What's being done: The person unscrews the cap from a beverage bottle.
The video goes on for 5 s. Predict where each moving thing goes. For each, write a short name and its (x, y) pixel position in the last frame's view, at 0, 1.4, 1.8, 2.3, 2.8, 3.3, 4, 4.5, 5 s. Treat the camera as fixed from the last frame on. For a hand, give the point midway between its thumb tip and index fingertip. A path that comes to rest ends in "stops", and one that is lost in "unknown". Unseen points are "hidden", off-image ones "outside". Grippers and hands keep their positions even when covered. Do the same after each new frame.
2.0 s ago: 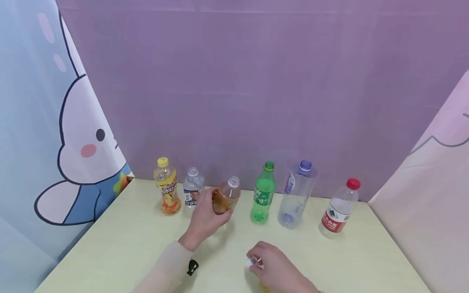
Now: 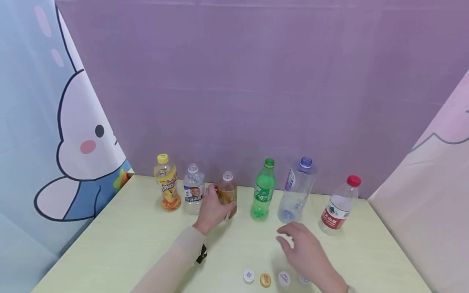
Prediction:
water bottle with red and white label: (339, 207) (340, 206) (339, 206) (333, 207) (322, 209) (298, 213) (272, 215) (258, 214) (255, 216)
red bottle cap: (354, 181) (354, 181) (354, 181) (350, 181) (341, 183) (322, 186) (298, 186) (285, 187) (283, 189)
left hand: (225, 194) (225, 194) (224, 196) (220, 197) (225, 202) (234, 212) (248, 219) (249, 220) (251, 225)
right hand: (276, 237) (349, 190) (348, 191) (341, 191) (328, 196) (307, 198) (283, 200) (269, 202) (266, 204)

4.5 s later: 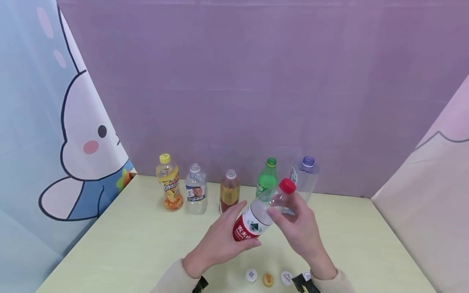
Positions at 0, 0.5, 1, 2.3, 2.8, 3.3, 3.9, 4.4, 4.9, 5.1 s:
water bottle with red and white label: (260, 214) (257, 216) (258, 217) (252, 222) (251, 224) (248, 222) stops
red bottle cap: (287, 186) (285, 189) (287, 193) (288, 214) (287, 213) stops
left hand: (251, 220) (253, 225) (250, 225) (242, 227) (241, 230) (239, 228) stops
right hand: (271, 202) (268, 203) (273, 204) (282, 210) (282, 215) (278, 211) (281, 208) (278, 212) stops

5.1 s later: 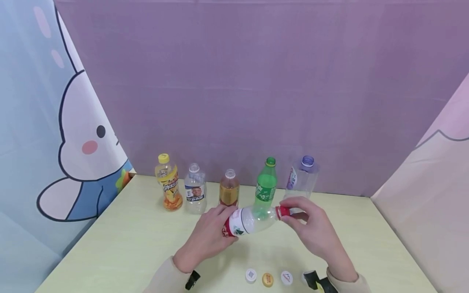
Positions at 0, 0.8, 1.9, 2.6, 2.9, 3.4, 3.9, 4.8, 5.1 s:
water bottle with red and white label: (245, 220) (245, 219) (245, 220) (245, 217) (242, 211) (232, 198) (230, 196) (233, 199) (236, 200)
red bottle cap: (284, 212) (283, 210) (282, 212) (285, 206) (285, 206) (270, 222) (276, 243) (281, 253) (280, 256)
left hand: (236, 225) (235, 224) (236, 225) (235, 224) (233, 220) (226, 207) (224, 206) (227, 209) (231, 211)
right hand: (279, 212) (279, 211) (278, 212) (281, 206) (281, 208) (266, 226) (271, 245) (276, 258) (274, 245)

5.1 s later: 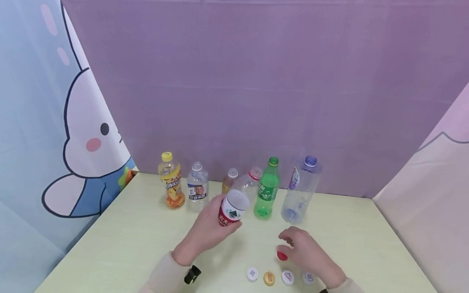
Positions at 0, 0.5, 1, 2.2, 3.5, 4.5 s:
water bottle with red and white label: (239, 199) (252, 212) (262, 219) (322, 208) (332, 200) (333, 200)
left hand: (234, 210) (249, 220) (262, 229) (200, 197) (168, 176) (167, 179)
right hand: (276, 245) (262, 222) (262, 218) (321, 206) (332, 196) (338, 201)

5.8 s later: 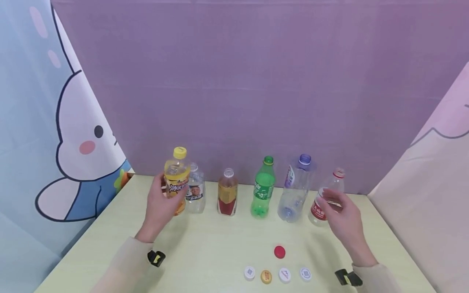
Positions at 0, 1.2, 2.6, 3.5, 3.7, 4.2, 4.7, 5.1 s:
yellow-labeled juice bottle: (176, 182) (222, 201) (247, 227) (246, 227) stops
yellow bottle cap: (180, 152) (244, 183) (278, 219) (278, 222) (276, 222) (273, 217) stops
left hand: (176, 180) (220, 202) (241, 229) (241, 229) (240, 229) stops
right hand: (320, 195) (285, 206) (273, 224) (274, 225) (274, 226) (272, 212) (271, 218) (270, 221)

